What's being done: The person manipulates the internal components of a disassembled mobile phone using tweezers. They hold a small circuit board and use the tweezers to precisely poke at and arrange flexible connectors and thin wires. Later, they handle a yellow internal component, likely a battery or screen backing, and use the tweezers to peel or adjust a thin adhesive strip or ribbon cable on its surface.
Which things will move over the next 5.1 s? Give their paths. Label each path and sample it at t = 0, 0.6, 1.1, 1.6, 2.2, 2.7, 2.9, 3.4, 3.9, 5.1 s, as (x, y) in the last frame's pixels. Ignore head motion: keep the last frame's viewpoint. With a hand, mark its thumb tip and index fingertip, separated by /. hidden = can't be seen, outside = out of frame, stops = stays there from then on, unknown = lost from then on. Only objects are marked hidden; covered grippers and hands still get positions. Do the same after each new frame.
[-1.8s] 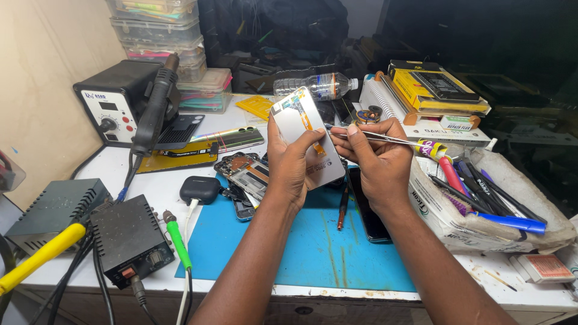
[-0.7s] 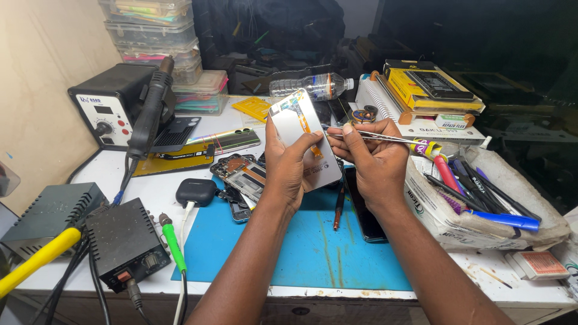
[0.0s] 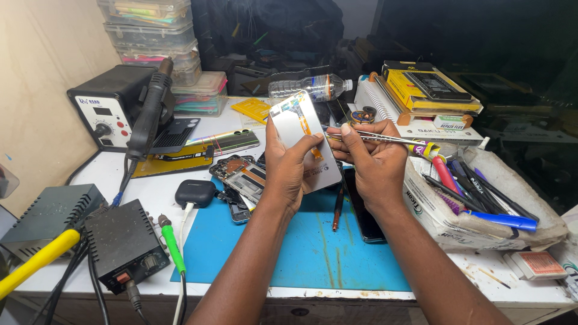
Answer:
metal tweezers: (377, 136) (385, 136) (369, 128) (357, 135) (362, 127) (354, 133) (353, 133) (343, 140) (355, 138) (369, 137)
left hand: (320, 137)/(287, 110) (320, 135)/(287, 104) (323, 138)/(285, 94) (323, 141)/(276, 87) (319, 139)/(282, 94) (320, 142)/(275, 94) (319, 144)/(277, 92) (325, 145)/(283, 92) (318, 139)/(286, 97) (309, 128)/(304, 125)
right hand: (347, 128)/(356, 128) (358, 126)/(366, 123) (339, 137)/(337, 137) (333, 144)/(334, 146) (342, 134)/(338, 149) (333, 145)/(330, 145) (332, 146)/(333, 147) (332, 150)/(342, 152) (344, 143)/(346, 142) (343, 133)/(347, 132)

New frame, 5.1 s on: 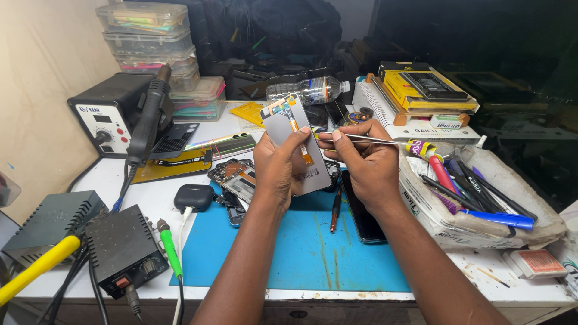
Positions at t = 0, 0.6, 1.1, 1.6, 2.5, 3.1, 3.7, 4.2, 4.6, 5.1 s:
metal tweezers: (363, 138) (361, 137) (360, 139) (360, 141) (358, 141) (358, 142) (357, 142) (353, 145) (373, 140) (361, 140)
right hand: (338, 134)/(342, 133) (337, 135)/(340, 132) (335, 136)/(338, 133) (335, 135)/(337, 133) (333, 136)/(335, 134) (330, 135)/(333, 135) (329, 135)/(332, 134) (325, 136)/(331, 135) (344, 130)/(352, 130) (335, 135)/(350, 133)

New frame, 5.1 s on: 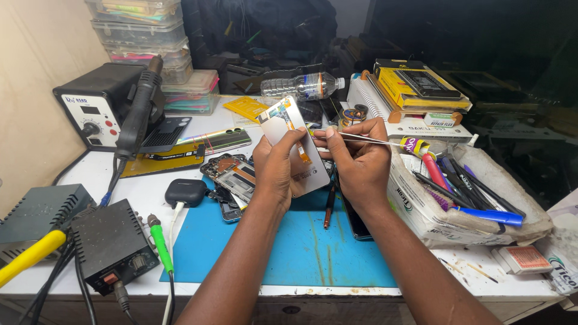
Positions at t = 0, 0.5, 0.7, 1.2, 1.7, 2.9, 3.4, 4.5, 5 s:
silver-backed phone display with orange flex cable: (294, 146) (294, 147) (295, 148) (296, 151) (295, 150) (295, 148) (294, 146) (298, 135) (306, 140)
metal tweezers: (358, 137) (357, 137) (356, 136) (350, 143) (349, 143) (353, 141) (354, 141) (395, 124) (393, 128)
left hand: (300, 128)/(297, 129) (300, 130)/(299, 131) (301, 129)/(299, 128) (299, 130)/(299, 131) (298, 131)/(296, 129) (298, 130)/(297, 127) (299, 128)/(297, 125) (309, 122)/(304, 117) (316, 126)/(309, 125)
right hand: (332, 131)/(347, 130) (331, 131)/(347, 128) (330, 130)/(346, 129) (321, 135)/(337, 135) (321, 135)/(338, 135) (327, 130)/(343, 133) (328, 130)/(345, 133) (367, 109)/(382, 110) (371, 111)/(383, 111)

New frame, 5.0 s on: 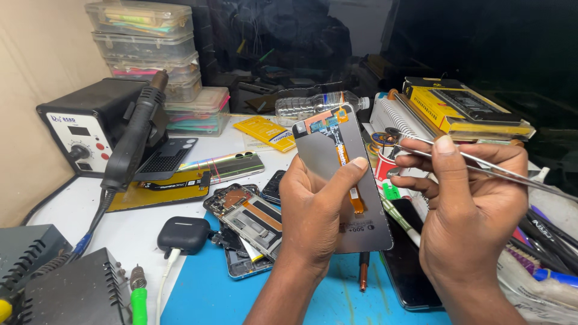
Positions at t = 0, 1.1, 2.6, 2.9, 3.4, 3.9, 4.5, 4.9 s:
silver-backed phone display with orange flex cable: (343, 179) (356, 192) (314, 178) (326, 188) (343, 201) (342, 199) (326, 187) (326, 193)
metal tweezers: (483, 168) (447, 163) (384, 182) (392, 186) (417, 174) (431, 175) (407, 175) (388, 178)
left hand: (360, 160)/(347, 157) (367, 169)/(370, 160) (322, 155)/(316, 149) (339, 166)/(337, 161) (371, 185)/(363, 173) (366, 188)/(362, 175) (355, 178)/(340, 160) (353, 188)/(334, 165)
right hand: (446, 141)/(465, 141) (407, 152)/(411, 149) (349, 191)/(343, 196) (358, 188)/(356, 201) (380, 169)/(377, 179) (398, 158)/(378, 165) (369, 184)/(361, 181) (363, 196)/(363, 194)

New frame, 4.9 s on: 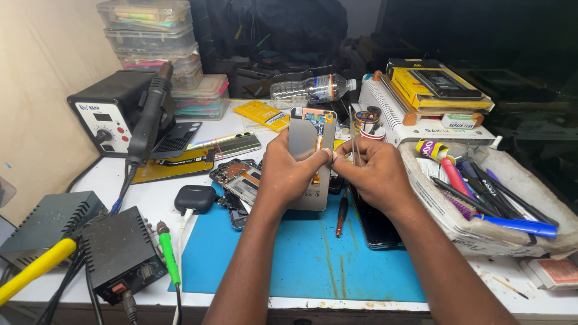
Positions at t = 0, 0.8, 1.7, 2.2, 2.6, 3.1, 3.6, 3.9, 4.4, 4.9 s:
silver-backed phone display with orange flex cable: (310, 159) (310, 159) (228, 151) (238, 182) (242, 185) (235, 188) (226, 185) stops
metal tweezers: (355, 144) (360, 142) (431, 120) (418, 123) (403, 115) (367, 138) hidden hidden hidden hidden
left hand: (327, 151)/(314, 136) (322, 146)/(321, 135) (226, 146)/(193, 142) (264, 190)/(211, 175) (279, 189)/(210, 183) (323, 162)/(310, 176) (299, 156)/(291, 175) (293, 155)/(287, 175) (263, 166)/(207, 148) (224, 154)/(198, 146)
right hand: (335, 159)/(338, 158) (337, 145)/(339, 156) (412, 118)/(411, 116) (403, 129)/(437, 105) (390, 130)/(408, 111) (369, 152)/(374, 146) (342, 144)/(352, 135) (327, 146)/(336, 138) (186, 147)/(188, 122) (181, 174)/(178, 144)

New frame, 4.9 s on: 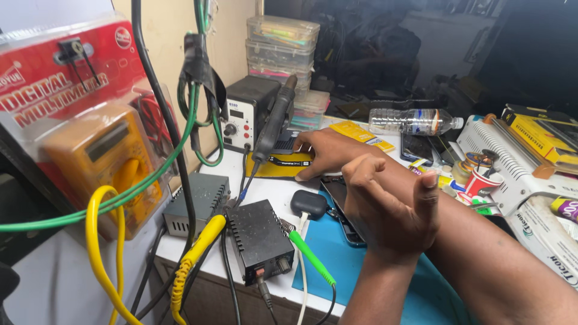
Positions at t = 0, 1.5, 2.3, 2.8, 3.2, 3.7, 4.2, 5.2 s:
metal tweezers: hidden hidden (543, 177) (542, 190) (543, 200) (548, 202) (552, 210) (540, 226)
yellow-backed phone display with black flex cable: (283, 165) (402, 159) (412, 162) (400, 162) (400, 162) (407, 163) (406, 162) (411, 163)
left hand: (435, 179)/(384, 163) (413, 163)/(409, 153) (466, 190)/(420, 148) (453, 182)/(414, 153) (452, 182)/(415, 151) (461, 189)/(424, 155) (461, 191)/(416, 150) (467, 175)/(419, 142)
right hand: (302, 180)/(298, 151) (484, 205)/(477, 201) (558, 173)/(519, 162) (526, 186)/(528, 182) (513, 194)/(526, 192) (517, 194)/(535, 193) (509, 197)/(532, 198) (496, 197)/(524, 207)

